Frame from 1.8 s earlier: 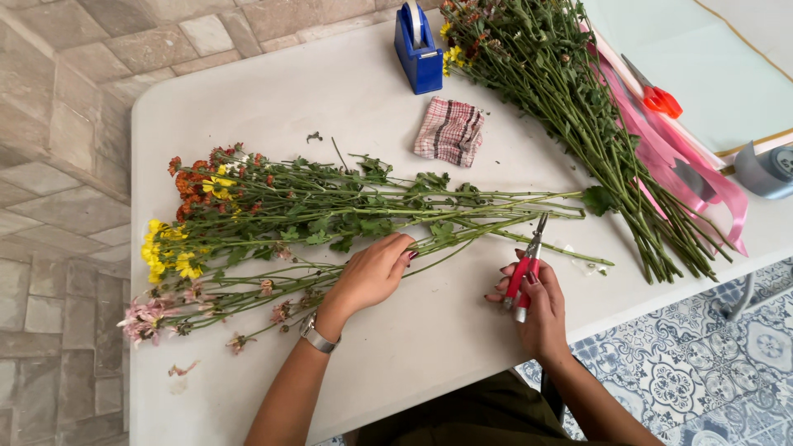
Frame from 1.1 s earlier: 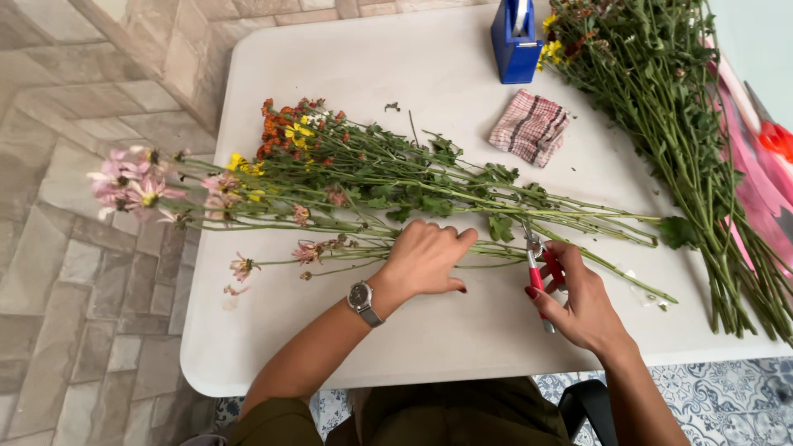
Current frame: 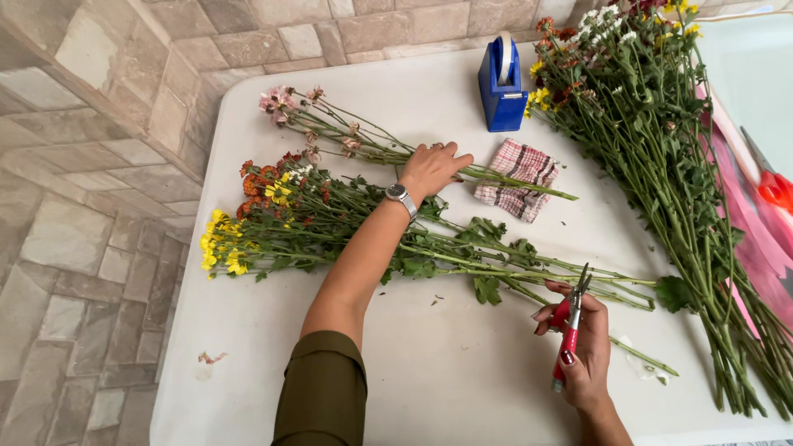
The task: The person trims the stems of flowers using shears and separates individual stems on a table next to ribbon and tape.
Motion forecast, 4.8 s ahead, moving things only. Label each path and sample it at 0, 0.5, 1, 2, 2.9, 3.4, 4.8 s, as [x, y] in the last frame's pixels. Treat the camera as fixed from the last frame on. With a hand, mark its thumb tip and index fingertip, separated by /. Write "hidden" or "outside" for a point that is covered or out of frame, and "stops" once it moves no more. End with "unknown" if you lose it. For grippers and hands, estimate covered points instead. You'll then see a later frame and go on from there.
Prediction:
red-handled pruning shears: [570, 321] [558, 317] [549, 314] [496, 288] [471, 301] [470, 307] [409, 306]
pink flower stem: [399, 154] [399, 172] [400, 184] stops
orange flower stem: [428, 238] [428, 238] [428, 238] [368, 281] [341, 288] [339, 290] [333, 299]
left hand: [446, 171]/[463, 160] [444, 183]/[466, 177] [438, 216]/[430, 196] [385, 275]/[382, 278] [328, 284]/[334, 259] [320, 288]/[322, 281] [323, 305]/[333, 282]
right hand: [567, 353]/[569, 298] [553, 341]/[558, 291] [543, 344]/[548, 290] [491, 308]/[500, 273] [466, 321]/[476, 273] [463, 337]/[479, 291] [414, 344]/[413, 291]

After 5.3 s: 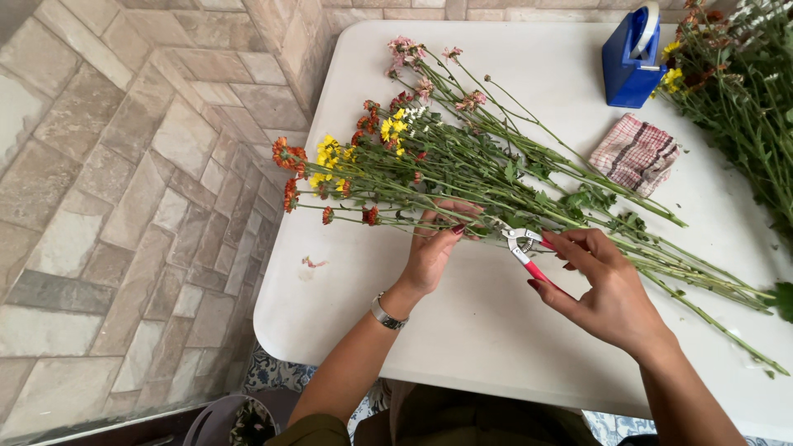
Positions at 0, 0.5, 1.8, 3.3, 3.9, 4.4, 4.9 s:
red-handled pruning shears: [530, 251] [524, 245] [518, 253] [518, 253] [518, 251] [514, 252] [508, 257]
left hand: [459, 229]/[468, 213] [461, 211]/[467, 252] [480, 236]/[480, 232] [475, 239]/[477, 227] [460, 233]/[455, 225] [448, 229]/[447, 227] [460, 211]/[462, 225]
right hand: [540, 286]/[544, 238] [530, 278]/[544, 235] [521, 288]/[540, 241] [520, 285]/[539, 239] [514, 284]/[538, 237] [513, 287]/[533, 240] [508, 291]/[526, 241]

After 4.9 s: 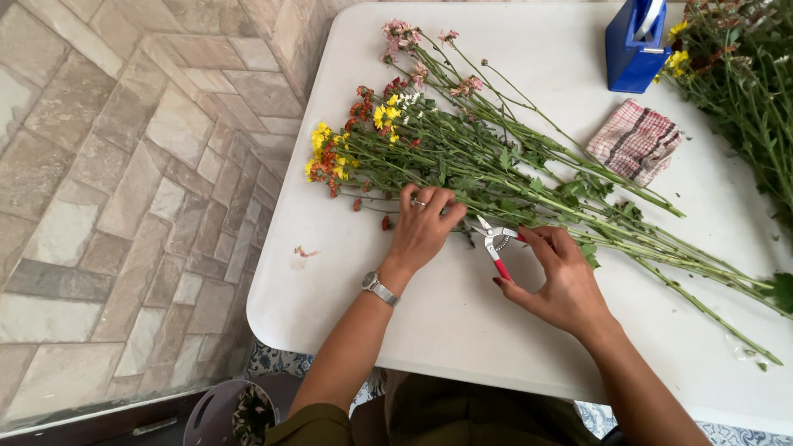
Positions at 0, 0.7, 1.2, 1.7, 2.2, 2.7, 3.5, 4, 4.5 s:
red-handled pruning shears: [501, 247] [500, 245] [486, 241] [494, 252] [560, 282] [563, 278] [605, 284] [621, 268] [644, 263]
orange flower stem: [481, 217] [482, 216] [479, 218] [476, 223] [478, 231] [468, 231] [450, 220] [458, 224] [482, 238]
left hand: [452, 201]/[454, 215] [459, 219]/[459, 219] [458, 217]/[459, 216] [458, 225]/[459, 218] [474, 246]/[481, 227] [456, 237]/[467, 218] [422, 224]/[441, 212] [421, 232]/[436, 212] [606, 244]/[614, 217]
right hand: [500, 281]/[520, 231] [501, 282]/[521, 231] [494, 273]/[506, 227] [502, 285]/[515, 238] [564, 324]/[581, 270] [564, 319]/[586, 263] [602, 322]/[635, 267] [614, 304]/[653, 261] [635, 296]/[680, 251]

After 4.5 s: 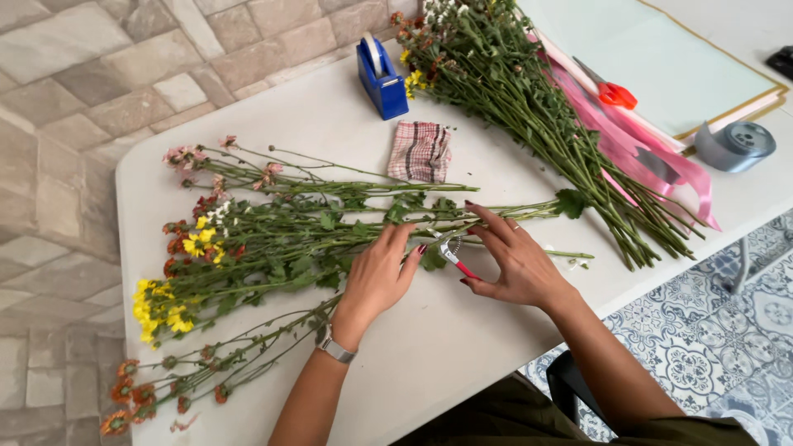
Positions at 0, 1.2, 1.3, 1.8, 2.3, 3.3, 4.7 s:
red-handled pruning shears: [454, 250] [533, 225] [534, 225] [527, 227] [533, 235] [463, 270] [495, 254]
orange flower stem: [325, 307] [335, 287] [334, 287] [337, 290] [338, 290] [320, 316] [316, 181]
left hand: [419, 253]/[415, 227] [412, 248]/[407, 256] [412, 248]/[407, 256] [413, 251]/[411, 260] [413, 250]/[408, 259] [373, 297]/[378, 294] [356, 176]/[340, 160]
right hand: [464, 279]/[468, 228] [533, 232]/[529, 203] [534, 233]/[528, 203] [529, 232]/[524, 212] [532, 241]/[527, 222] [465, 280]/[456, 262] [494, 291]/[477, 234]

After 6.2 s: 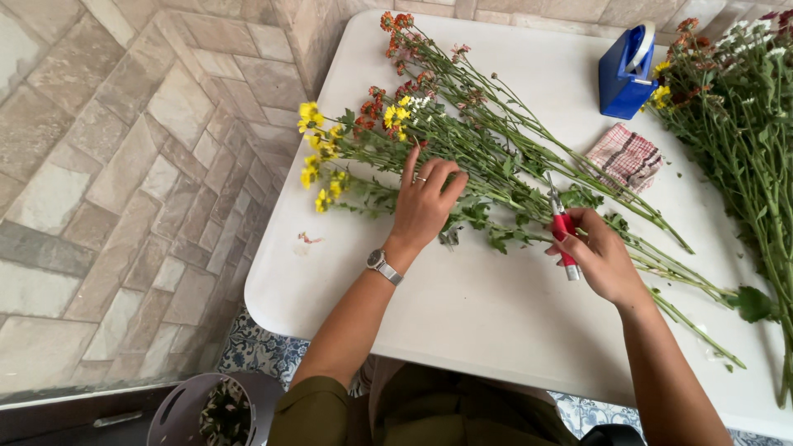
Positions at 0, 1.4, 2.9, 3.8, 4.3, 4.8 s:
red-handled pruning shears: [563, 229] [560, 247] [563, 257] [658, 272] [673, 265] [725, 280]
yellow flower stem: [477, 192] [482, 193] [488, 194] [482, 196] [502, 227] [494, 217]
left hand: [452, 175]/[462, 177] [430, 173]/[431, 175] [460, 178]/[460, 176] [465, 192]/[470, 191] [582, 264]/[593, 232] [614, 225]/[603, 229]
right hand: [559, 237]/[557, 221] [549, 268]/[562, 226] [550, 278]/[570, 233] [642, 281]/[664, 252] [656, 275]/[689, 247] [710, 286]/[742, 258]

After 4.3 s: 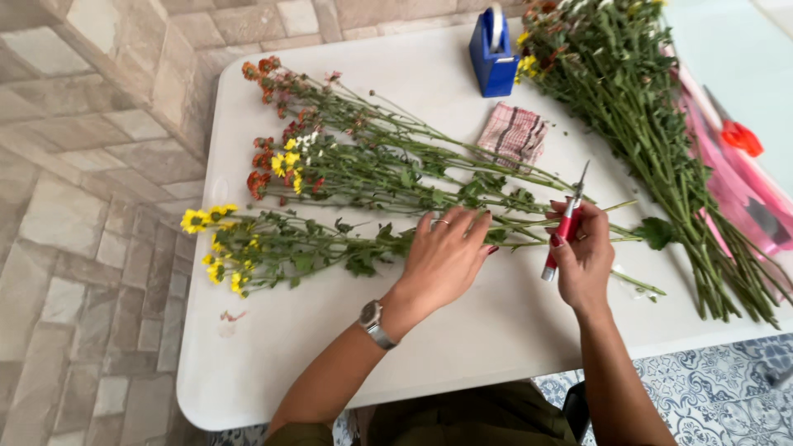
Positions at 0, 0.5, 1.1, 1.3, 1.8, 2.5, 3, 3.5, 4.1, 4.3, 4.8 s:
red-handled pruning shears: [565, 224] [610, 225] [601, 220] [602, 218] [596, 223] [581, 256] [621, 252] [627, 214] [616, 215] [605, 219] [522, 244]
yellow flower stem: [403, 240] [393, 233] [395, 234] [397, 233] [403, 234] [404, 240] [392, 182] [418, 136] [418, 149] stops
left hand: [488, 250]/[488, 217] [505, 204]/[500, 209] [502, 214]/[497, 219] [501, 215]/[498, 218] [504, 218]/[501, 220] [494, 242]/[494, 248] [470, 203]/[450, 187] [468, 141]/[460, 140] [457, 159]/[471, 145] [459, 154]/[475, 135] [410, 236]/[414, 215]
right hand: [553, 239]/[574, 202] [597, 236]/[619, 198] [603, 222]/[600, 196] [605, 222]/[598, 197] [594, 228]/[595, 214] [571, 264]/[584, 241] [611, 273]/[615, 238] [629, 230]/[624, 189] [616, 234]/[610, 199] [601, 238]/[597, 202] [524, 260]/[508, 223]

